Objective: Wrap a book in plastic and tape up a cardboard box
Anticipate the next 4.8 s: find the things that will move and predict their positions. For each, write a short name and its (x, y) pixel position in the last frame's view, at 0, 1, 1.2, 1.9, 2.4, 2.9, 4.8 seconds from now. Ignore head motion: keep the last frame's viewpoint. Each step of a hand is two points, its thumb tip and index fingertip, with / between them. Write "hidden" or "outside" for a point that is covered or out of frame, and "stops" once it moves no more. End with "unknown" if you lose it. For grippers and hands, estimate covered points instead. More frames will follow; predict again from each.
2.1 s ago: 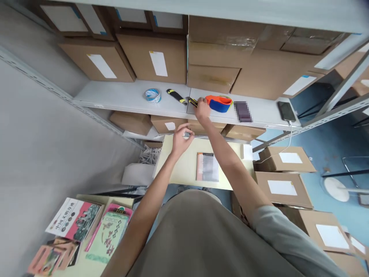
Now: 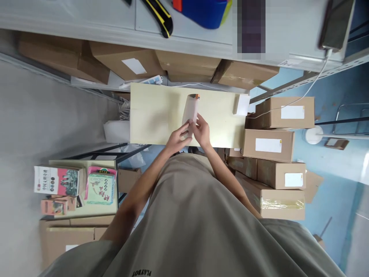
plastic-wrapped book: (190, 115) (143, 103) stops
brown cardboard box: (74, 242) (74, 242) (74, 242) (74, 242) (102, 221) (87, 229) (190, 110)
right hand: (188, 119)/(189, 114) (155, 107)/(159, 103) (146, 123)/(152, 119) (103, 213)/(112, 204) (108, 243)/(106, 245) outside (239, 135)/(235, 131)

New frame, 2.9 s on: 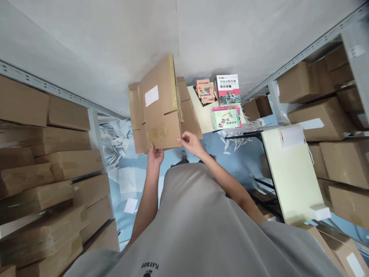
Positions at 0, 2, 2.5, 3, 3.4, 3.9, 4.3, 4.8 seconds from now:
brown cardboard box: (156, 106) (299, 173) (288, 180) (306, 179) (292, 176) (286, 171) (302, 180) (318, 188)
left hand: (155, 140)/(158, 140) (358, 158)/(345, 160) (350, 172)/(327, 167) (348, 175)/(340, 164) (352, 174)/(341, 161) (356, 172)/(338, 159) (348, 175)/(331, 164) (353, 187)/(349, 180)
right hand: (175, 139)/(183, 142) (353, 227)/(341, 221) unknown

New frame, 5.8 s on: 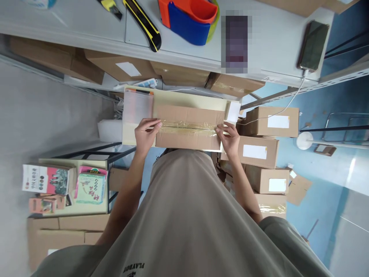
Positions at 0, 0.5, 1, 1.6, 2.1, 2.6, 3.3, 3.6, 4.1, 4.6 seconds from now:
brown cardboard box: (189, 129) (190, 128) (176, 124) (186, 127) (186, 123) (183, 122) stops
orange and blue tape dispenser: (189, 19) (189, 19) (189, 19) (189, 19) (189, 19) (185, 10) (185, 119) (180, 130) (174, 135) (186, 129)
left hand: (161, 124)/(159, 120) (161, 118)/(171, 124) (147, 115)/(160, 122) (162, 124)/(167, 122) (162, 121)/(159, 115) (175, 39)/(180, 15) (177, 136)/(177, 132) (158, 117)/(164, 118) (153, 123)/(154, 126) (148, 122)/(149, 126)
right hand: (218, 130)/(217, 129) (219, 126)/(211, 126) (207, 119)/(196, 120) (211, 125)/(205, 125) (210, 123)/(209, 123) (175, 11)/(185, 7) (183, 130)/(184, 124) (179, 142)/(186, 135) (170, 139)/(186, 137) (177, 131)/(192, 130)

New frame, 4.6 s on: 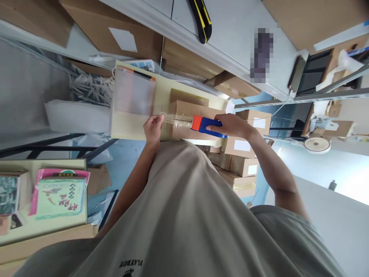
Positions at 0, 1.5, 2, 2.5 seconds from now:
brown cardboard box: (195, 118) (207, 119) (205, 119) (233, 123)
orange and blue tape dispenser: (209, 126) (254, 126) (227, 123) (259, 101)
left hand: (163, 115)/(162, 119) (198, 116)/(193, 104) (197, 115)/(192, 103) (234, 110)/(238, 92)
right hand: (206, 128)/(215, 127) (250, 128)/(257, 129) (229, 125)/(231, 123) (263, 111)/(259, 106)

